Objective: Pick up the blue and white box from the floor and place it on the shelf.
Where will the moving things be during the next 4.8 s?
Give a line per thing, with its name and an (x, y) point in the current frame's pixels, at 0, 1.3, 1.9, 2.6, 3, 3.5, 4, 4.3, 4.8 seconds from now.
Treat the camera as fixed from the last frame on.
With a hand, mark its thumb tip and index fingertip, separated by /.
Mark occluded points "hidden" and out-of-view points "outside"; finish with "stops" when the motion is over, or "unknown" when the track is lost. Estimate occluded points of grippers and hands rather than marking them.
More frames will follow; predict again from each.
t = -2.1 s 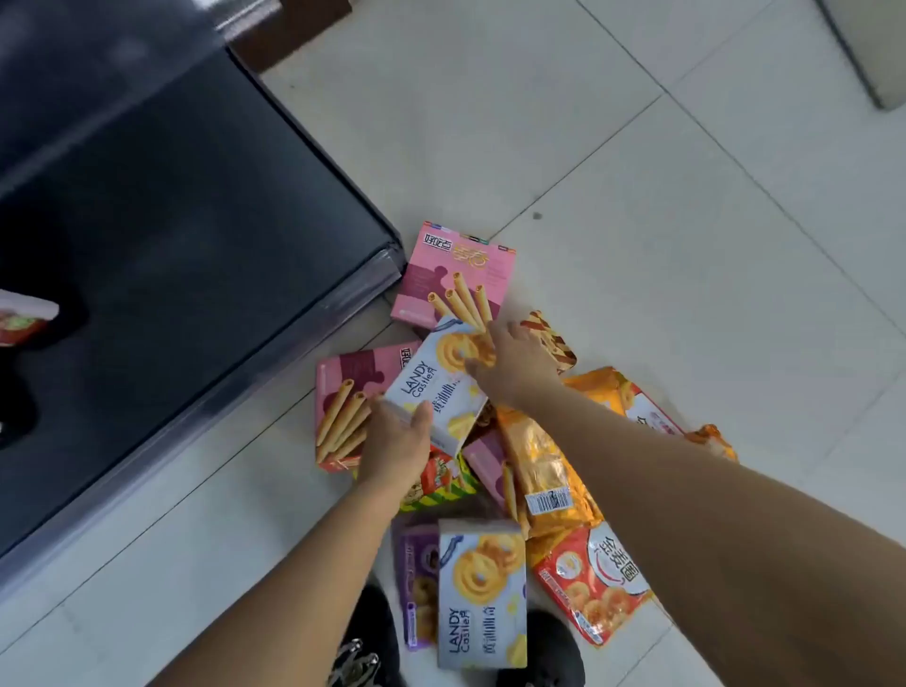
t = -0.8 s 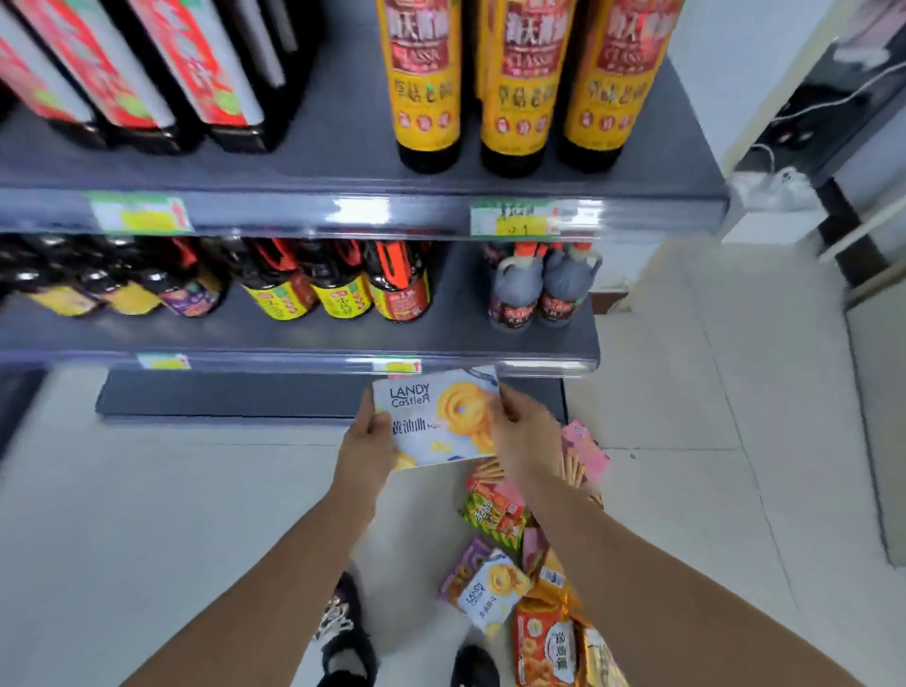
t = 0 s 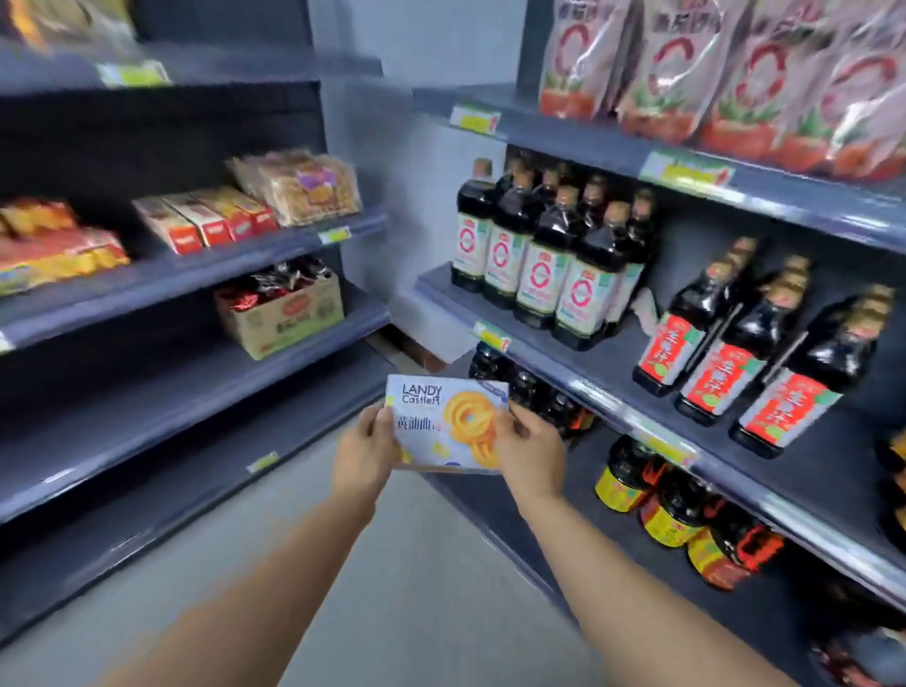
blue and white Landy Castle cookie box: (447, 424) (6, 73) outside outside outside outside outside outside outside
left hand: (386, 410)/(402, 409) outside outside outside outside outside outside outside outside
right hand: (501, 406)/(497, 405) (85, 45)/(96, 54) outside outside outside outside outside outside outside

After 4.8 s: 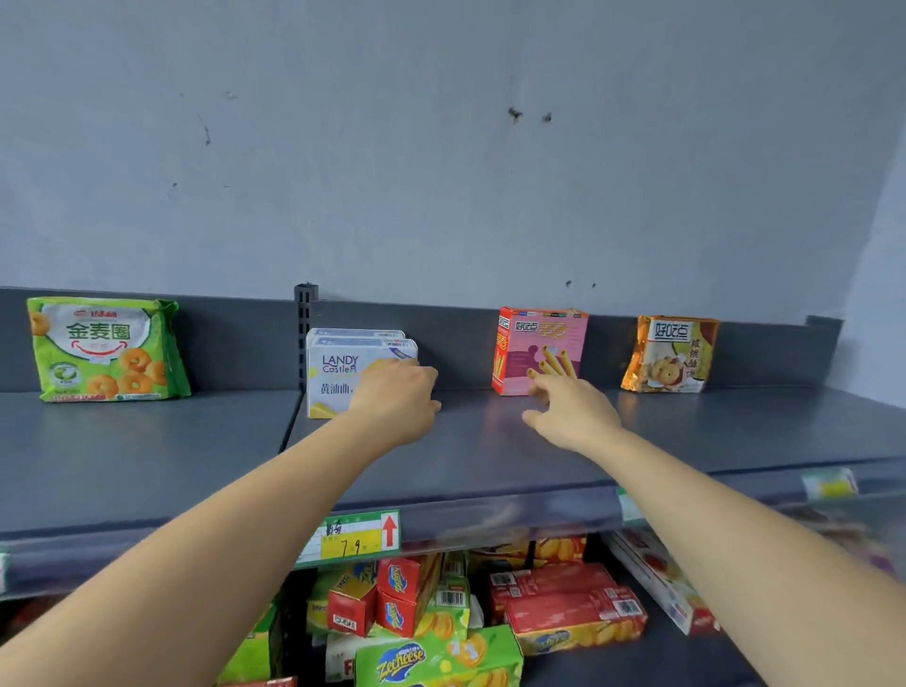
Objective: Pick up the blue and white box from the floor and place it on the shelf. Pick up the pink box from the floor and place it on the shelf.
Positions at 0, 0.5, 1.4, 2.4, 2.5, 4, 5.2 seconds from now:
left hand: (434, 394)/(419, 389) (693, 522)/(681, 484) unknown
right hand: (523, 407)/(526, 388) outside/(899, 586) unknown

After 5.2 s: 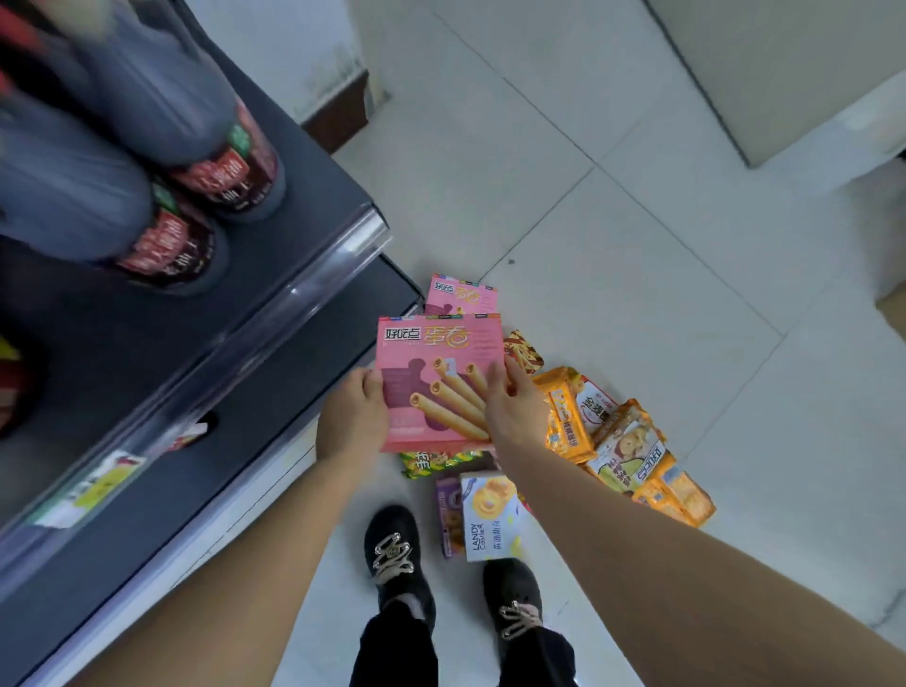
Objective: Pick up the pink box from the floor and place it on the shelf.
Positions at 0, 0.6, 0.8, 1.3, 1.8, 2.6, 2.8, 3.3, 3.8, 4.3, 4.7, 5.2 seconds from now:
pink egg roll box: (440, 382) (266, 524) outside hidden hidden hidden hidden hidden hidden hidden hidden hidden
left hand: (370, 369)/(380, 386) outside/(96, 611) outside unknown
right hand: (493, 357)/(499, 352) (347, 469)/(351, 415) outside unknown

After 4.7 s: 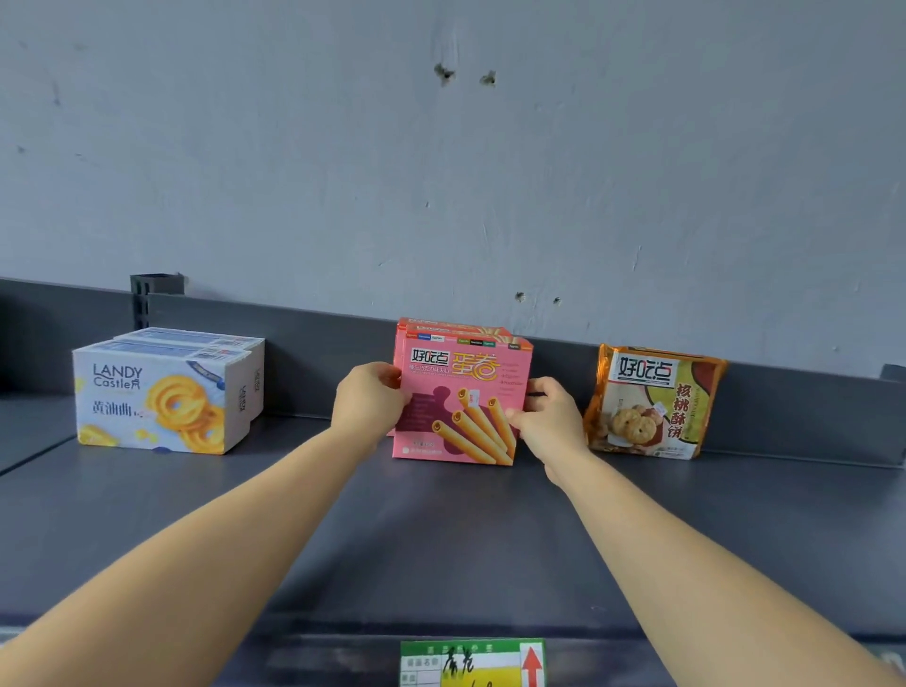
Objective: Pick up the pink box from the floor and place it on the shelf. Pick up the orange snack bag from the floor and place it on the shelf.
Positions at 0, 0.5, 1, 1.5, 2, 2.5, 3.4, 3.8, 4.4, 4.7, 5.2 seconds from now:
pink egg roll box: (459, 399) (485, 412) (474, 456) (474, 456) hidden hidden hidden hidden hidden hidden hidden
left hand: (402, 395)/(405, 377) (419, 377)/(405, 370) (633, 488)/(611, 440) outside unknown
right hand: (503, 407)/(515, 390) (534, 424)/(547, 397) (746, 513)/(749, 494) outside unknown

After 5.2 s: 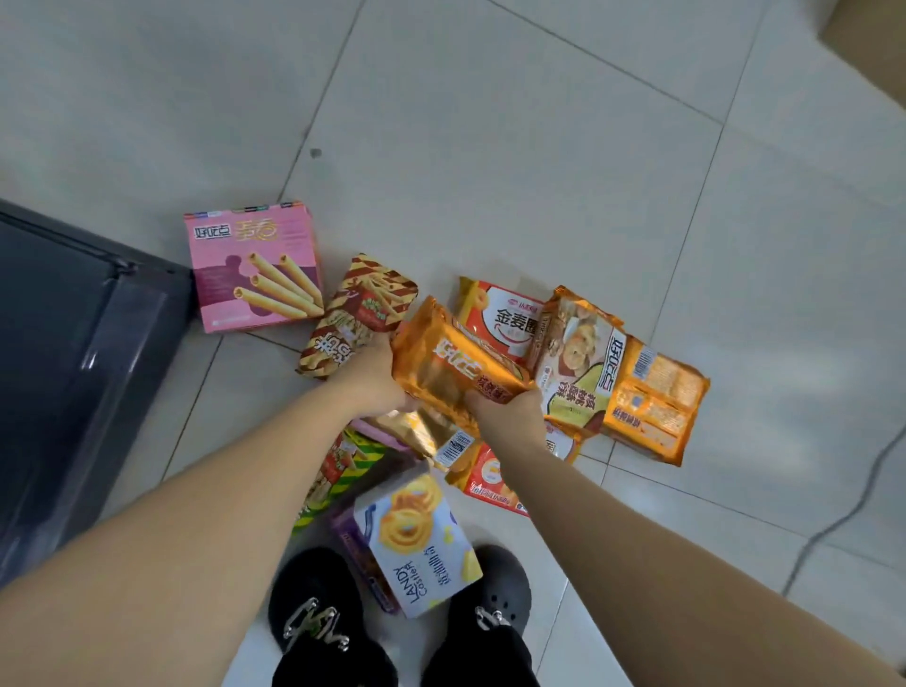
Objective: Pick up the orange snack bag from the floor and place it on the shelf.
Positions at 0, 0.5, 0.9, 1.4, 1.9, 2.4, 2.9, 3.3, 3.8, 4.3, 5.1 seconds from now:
orange walnut cookie bag: (453, 380) (485, 356) (391, 289) hidden hidden hidden hidden hidden hidden hidden hidden
left hand: (418, 399)/(397, 343) (524, 449)/(491, 355) (268, 209)/(188, 148) unknown
right hand: (473, 386)/(511, 389) (455, 315)/(474, 339) (468, 128)/(446, 221) unknown

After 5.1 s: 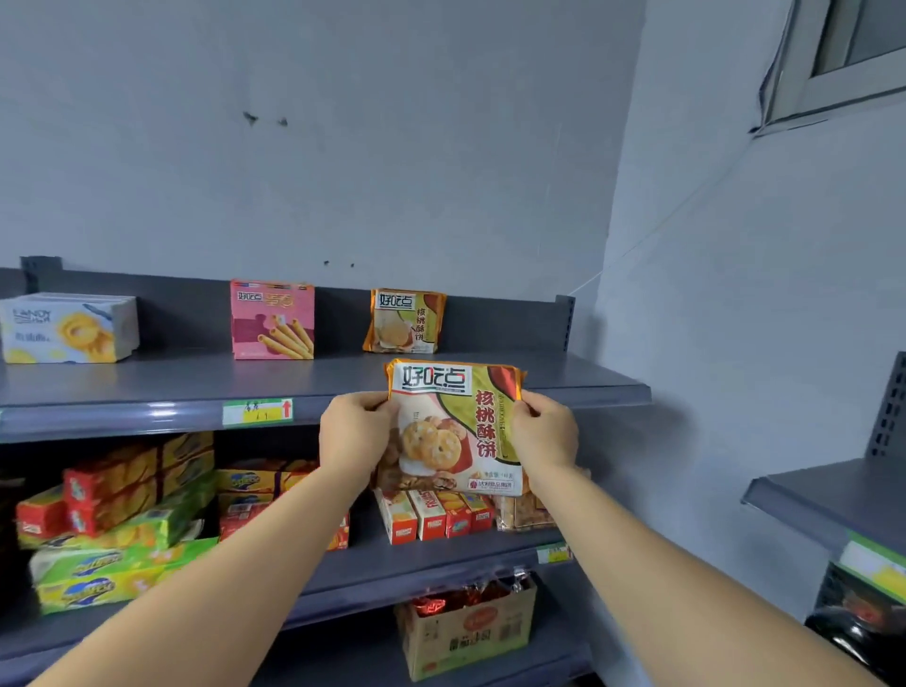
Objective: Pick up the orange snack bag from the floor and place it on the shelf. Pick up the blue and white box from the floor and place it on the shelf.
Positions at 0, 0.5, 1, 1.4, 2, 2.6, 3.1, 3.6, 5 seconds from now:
orange walnut cookie bag: (453, 426) (439, 334) (427, 323) (421, 321) (424, 320) (409, 322) (409, 322) hidden hidden
left hand: (388, 396)/(394, 392) (399, 316)/(401, 318) (392, 319)/(402, 316) (392, 325)/(397, 314) (406, 319)/(397, 294) (503, 381)/(509, 376) (612, 548)/(620, 538) outside unknown
right hand: (524, 400)/(509, 393) (485, 327)/(474, 331) (463, 321)/(453, 321) (453, 317)/(443, 316) (461, 324)/(467, 310) (555, 395)/(561, 379) (716, 638)/(729, 612) unknown

